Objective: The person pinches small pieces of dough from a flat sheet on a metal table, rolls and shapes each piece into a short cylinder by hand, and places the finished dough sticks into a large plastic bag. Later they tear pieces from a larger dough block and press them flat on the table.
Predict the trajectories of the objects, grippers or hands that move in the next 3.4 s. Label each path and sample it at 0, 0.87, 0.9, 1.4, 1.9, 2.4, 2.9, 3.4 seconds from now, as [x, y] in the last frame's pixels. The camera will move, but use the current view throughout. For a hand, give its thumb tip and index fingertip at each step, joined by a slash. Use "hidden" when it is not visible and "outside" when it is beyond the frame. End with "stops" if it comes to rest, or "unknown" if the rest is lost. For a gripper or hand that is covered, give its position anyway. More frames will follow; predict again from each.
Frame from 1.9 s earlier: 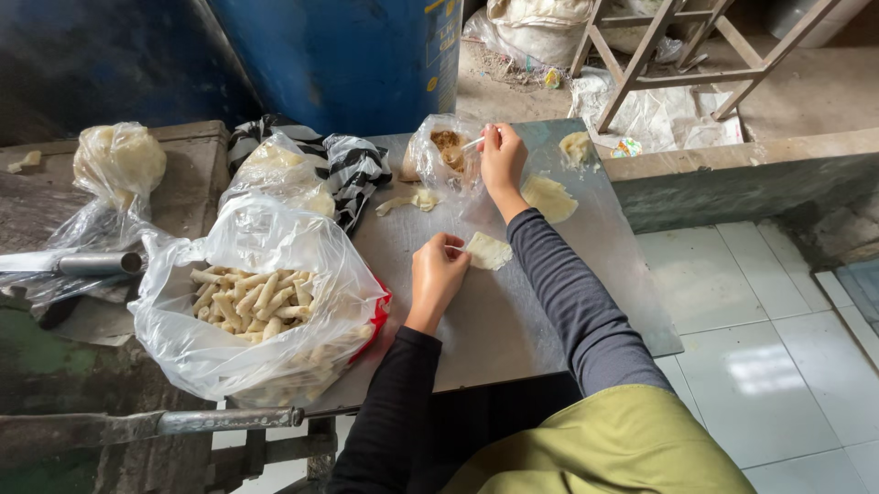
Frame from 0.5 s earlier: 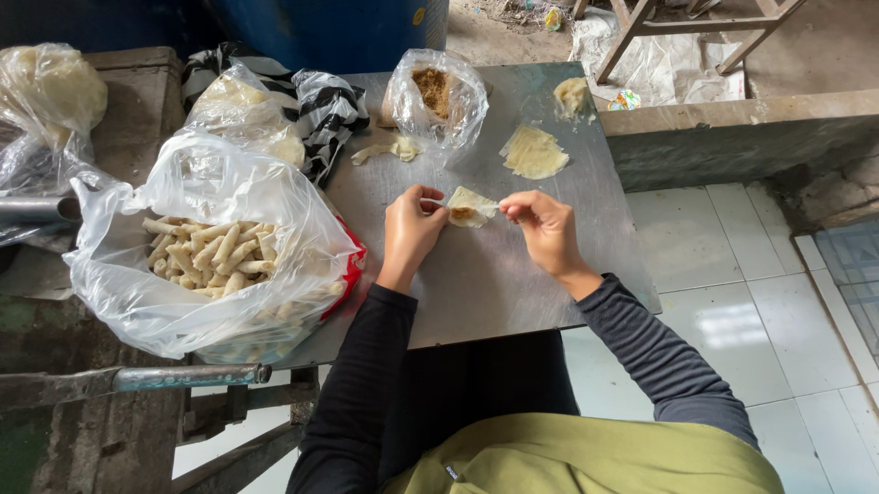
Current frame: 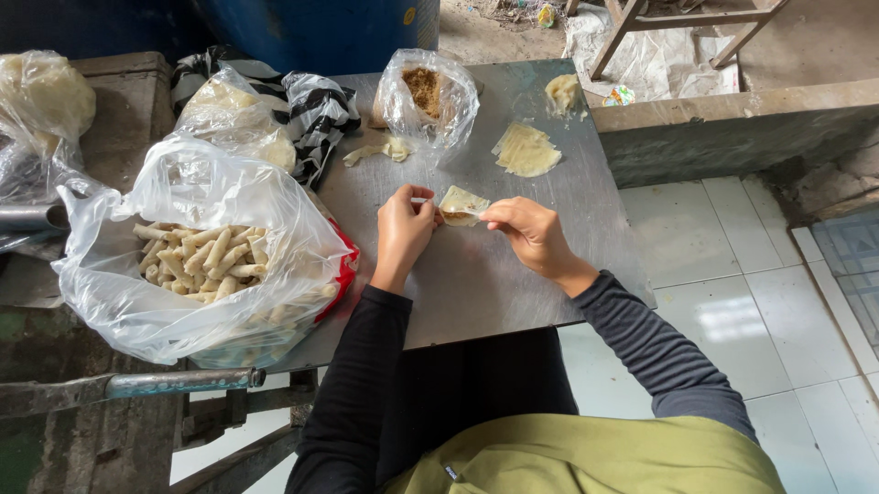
thin pale dough wrapper: [463, 207] [463, 207] [463, 207] [469, 205] [460, 198] [456, 207] [439, 196] [432, 195]
left hand: [426, 201]/[430, 195] [441, 207]/[440, 192] [441, 207]/[441, 192] [459, 210]/[456, 197] [459, 215]/[456, 213] [454, 204]/[445, 197] [436, 209]/[424, 207] [422, 207]/[416, 205]
right hand: [497, 221]/[486, 213] [470, 126]/[471, 121] [477, 135]/[478, 135] [486, 198]/[490, 193] [470, 220]/[467, 207] [463, 204]/[466, 192] [440, 205]/[449, 201] [431, 202]/[437, 199]

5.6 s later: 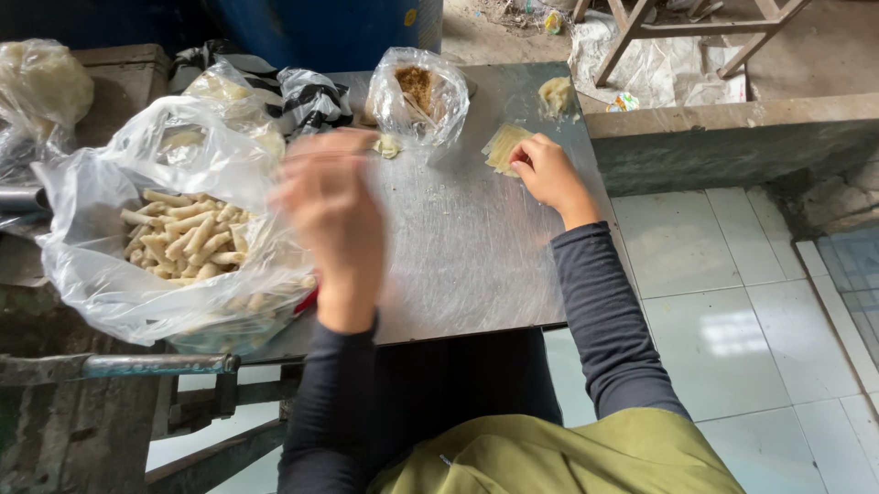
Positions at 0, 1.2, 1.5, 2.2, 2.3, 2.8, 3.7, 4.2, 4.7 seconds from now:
small white plastic spoon: hidden hidden hidden hidden hidden hidden [435, 81] [439, 197] [424, 215]
thin white stick: hidden hidden hidden [398, 208] [395, 203] [380, 201] stops
thin pale dough wrapper: hidden [506, 145] [554, 138] [430, 213] stops
thin pale dough wrapper: hidden hidden hidden [434, 206] [395, 184] stops
left hand: [353, 184]/[342, 163] [489, 155]/[484, 153] [503, 143]/[495, 142] [400, 211]/[395, 203] [400, 209]/[392, 201] [382, 206]/[378, 194] [385, 208]/[382, 195] stops
right hand: [511, 163]/[513, 160] [521, 142]/[525, 140] [571, 115]/[571, 115] [455, 189]/[459, 186] [443, 167]/[448, 161] [392, 104]/[390, 97] [468, 67]/[458, 70] [476, 180]/[468, 182] [449, 218]/[442, 216]

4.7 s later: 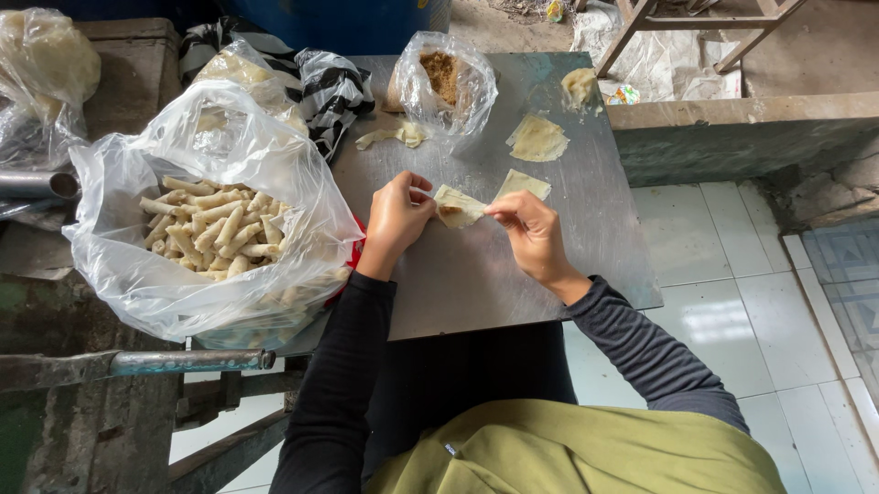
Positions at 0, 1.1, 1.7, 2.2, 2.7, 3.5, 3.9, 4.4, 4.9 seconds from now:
thin pale dough wrapper: [457, 207] [462, 206] [450, 202] [455, 203] [456, 201] [455, 197] [455, 197] stops
left hand: [429, 203]/[424, 188] [445, 207]/[437, 191] [444, 206]/[436, 192] [443, 215]/[438, 198] [447, 214]/[446, 205] [452, 213]/[451, 213] [461, 203]/[449, 198] [457, 200]/[451, 196] [452, 192]/[447, 188]
right hand: [497, 212]/[492, 211] [486, 211]/[492, 199] [464, 211]/[463, 201] [464, 213]/[456, 202] [468, 217]/[457, 208] [471, 210]/[473, 203] [467, 202]/[476, 196] [467, 195]/[474, 193] [466, 187]/[471, 184]

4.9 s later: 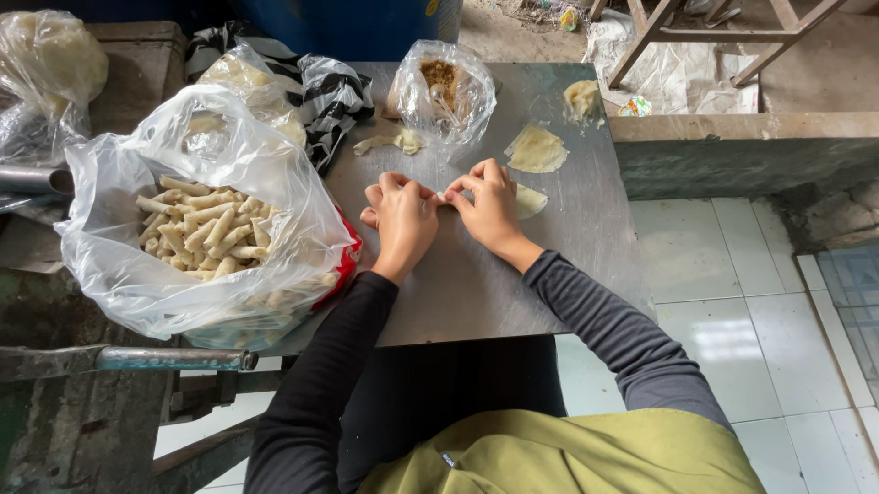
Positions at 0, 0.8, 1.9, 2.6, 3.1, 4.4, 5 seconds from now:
small white plastic spoon: hidden hidden hidden [462, 78] [481, 91] [491, 148] hidden
thin white stick: hidden hidden hidden [434, 202] [430, 204] [437, 206] [446, 217]
thin pale dough wrapper: [441, 199] [415, 174] hidden hidden hidden hidden hidden
thin pale dough wrapper: [527, 202] [497, 200] [466, 213] stops
left hand: [434, 202]/[429, 198] [401, 184]/[386, 184] [443, 221]/[430, 216] [445, 209]/[433, 198] [439, 217]/[431, 202] [438, 213]/[440, 203] [456, 224]/[447, 209]
right hand: [448, 198]/[453, 194] [493, 203]/[498, 200] [443, 122]/[440, 105] [471, 64]/[467, 72] [521, 83]/[513, 88] [526, 150]/[517, 145] [491, 212]/[499, 203]

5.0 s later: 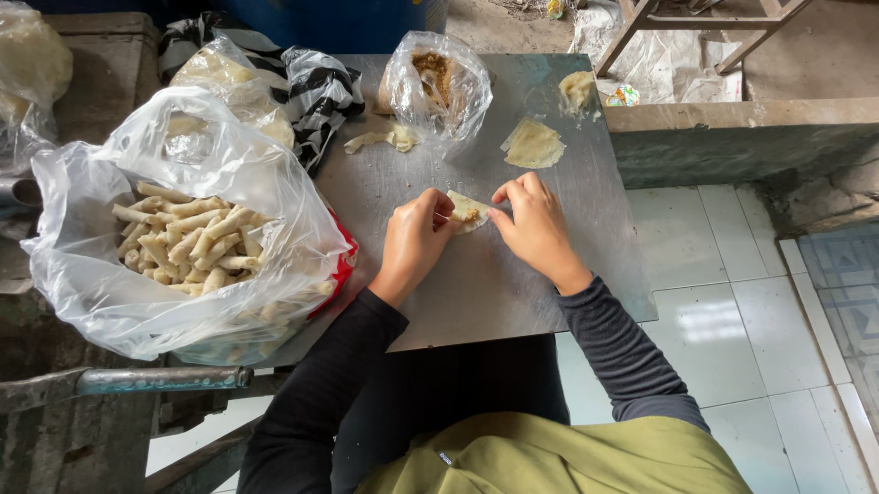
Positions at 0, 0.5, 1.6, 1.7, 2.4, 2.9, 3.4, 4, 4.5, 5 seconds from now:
thin pale dough wrapper: [466, 213] [464, 209] [457, 203] [457, 203] [454, 196] [453, 196] [446, 182] hidden hidden hidden
thin pale dough wrapper: hidden hidden hidden hidden hidden hidden hidden [524, 144] [553, 136] [484, 178]
left hand: [454, 223]/[445, 208] [458, 226]/[452, 217] [456, 221]/[448, 220] [458, 217]/[450, 218] [455, 204]/[444, 203] [443, 201]/[437, 198] [448, 181]/[435, 176] [174, 271]/[153, 278] [524, 184]/[539, 159] [478, 165]/[472, 182]
right hand: [490, 210]/[498, 200] [478, 215]/[483, 205] [470, 216]/[469, 208] [472, 216]/[471, 209] [462, 201]/[469, 194] [461, 192]/[466, 186] [511, 137]/[520, 134] [523, 165]/[526, 159] [564, 113]/[562, 113] [495, 165]/[497, 162]

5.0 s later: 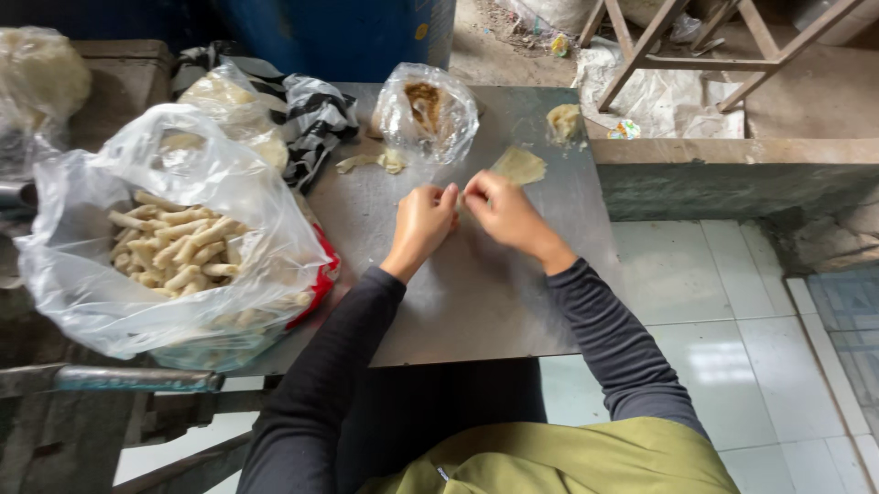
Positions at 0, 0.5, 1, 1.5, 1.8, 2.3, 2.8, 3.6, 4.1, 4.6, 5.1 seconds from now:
small white plastic spoon: hidden hidden hidden hidden hidden hidden [408, 95] [428, 114] [443, 107] [469, 171] [463, 225]
thin pale dough wrapper: [460, 200] [448, 221] stops
left hand: [457, 187]/[453, 204] [424, 223]/[419, 214] [423, 224]/[419, 217] [422, 222]/[417, 212] [420, 221]/[416, 211] [421, 221]/[418, 212] [421, 221]/[417, 213] [417, 218]/[415, 210] [417, 220]/[413, 211] [414, 225]/[413, 213] [419, 227]/[416, 213]
right hand: [472, 188]/[474, 186] [410, 142]/[403, 120] [425, 128]/[410, 111] [423, 145]/[413, 120] [440, 147]/[424, 125] [415, 123]/[411, 112] [413, 94]/[415, 91] [438, 100]/[434, 100] [455, 97]/[450, 99] [504, 166]/[495, 166] [491, 229]/[483, 222]

